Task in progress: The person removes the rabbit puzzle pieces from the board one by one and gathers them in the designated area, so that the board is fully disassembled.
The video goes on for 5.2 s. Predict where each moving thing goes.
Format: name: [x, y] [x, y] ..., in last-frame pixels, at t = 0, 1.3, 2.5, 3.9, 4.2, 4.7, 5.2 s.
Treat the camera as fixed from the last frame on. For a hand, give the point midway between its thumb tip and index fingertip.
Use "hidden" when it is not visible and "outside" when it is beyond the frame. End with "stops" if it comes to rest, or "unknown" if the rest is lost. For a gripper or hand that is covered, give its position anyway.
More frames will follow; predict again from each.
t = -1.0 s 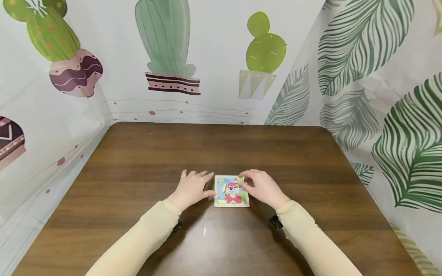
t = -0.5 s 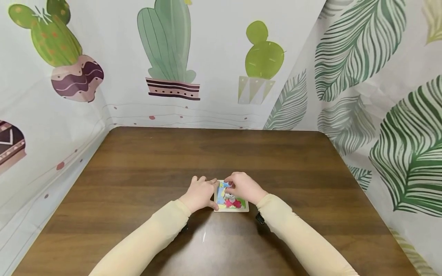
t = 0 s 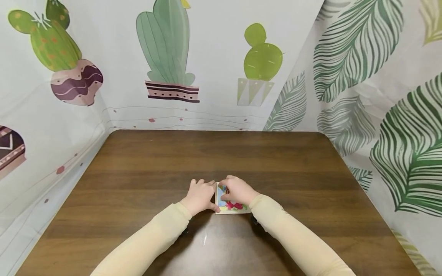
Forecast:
right hand: [220, 194] [218, 189] [219, 191] [219, 193] [219, 192] [220, 185] [228, 181]

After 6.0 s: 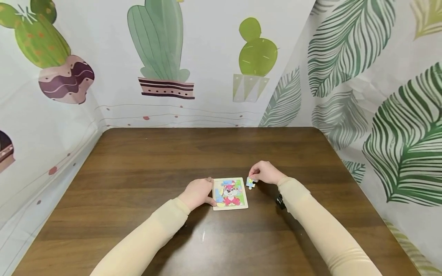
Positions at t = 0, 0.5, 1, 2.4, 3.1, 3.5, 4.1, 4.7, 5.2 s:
right hand: [252, 179] [255, 179] [255, 177] [223, 189] [224, 188] [224, 187] [224, 184] [226, 179] [235, 175]

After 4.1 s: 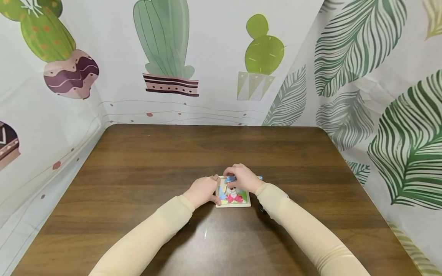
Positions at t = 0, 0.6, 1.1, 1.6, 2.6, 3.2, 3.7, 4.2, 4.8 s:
blue and pink edge puzzle piece: [231, 179] [232, 179] [237, 177] [261, 178] [271, 180] stops
right hand: [227, 182] [229, 178] [238, 174] [260, 173] [270, 177] [262, 173] [240, 180] [237, 184] [238, 186]

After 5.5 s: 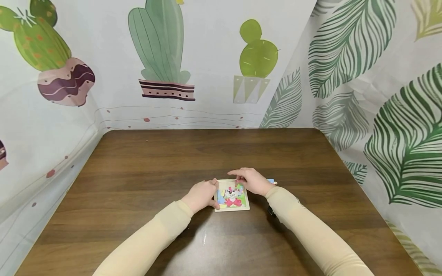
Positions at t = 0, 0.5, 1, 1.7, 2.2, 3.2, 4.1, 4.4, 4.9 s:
left hand: [219, 196] [219, 196] [219, 196] [221, 196] [236, 204] stops

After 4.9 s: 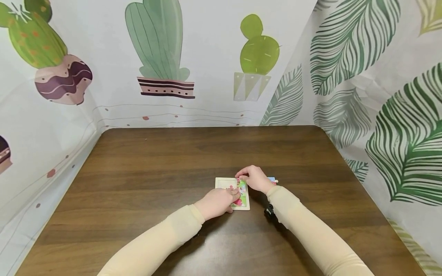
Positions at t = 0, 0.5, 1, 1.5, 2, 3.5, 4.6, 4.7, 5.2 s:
green corner puzzle piece: [242, 182] [242, 183] [242, 181] [260, 176] [281, 178] [286, 184] stops
left hand: [237, 204] [237, 204] [237, 205] [237, 204] [236, 205] [236, 204] [241, 200] [240, 199] [220, 194]
right hand: [238, 178] [239, 181] [239, 176] [258, 171] [279, 173] [284, 178] [281, 174] [279, 174] [261, 175]

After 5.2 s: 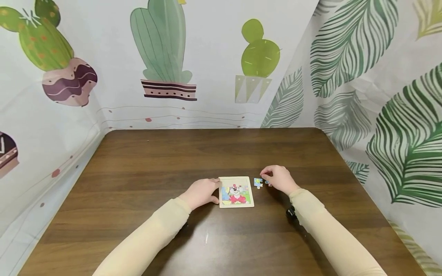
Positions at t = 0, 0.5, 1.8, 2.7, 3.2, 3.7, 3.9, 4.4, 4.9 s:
light blue puzzle piece with rabbit ear: [227, 192] [227, 192] [227, 192] [228, 191] [229, 187] [246, 189] [255, 191] [264, 193] [264, 193]
right hand: [262, 177] [234, 185] [227, 189] [229, 189] [230, 185] [247, 190] [256, 191] [265, 192] [265, 191]

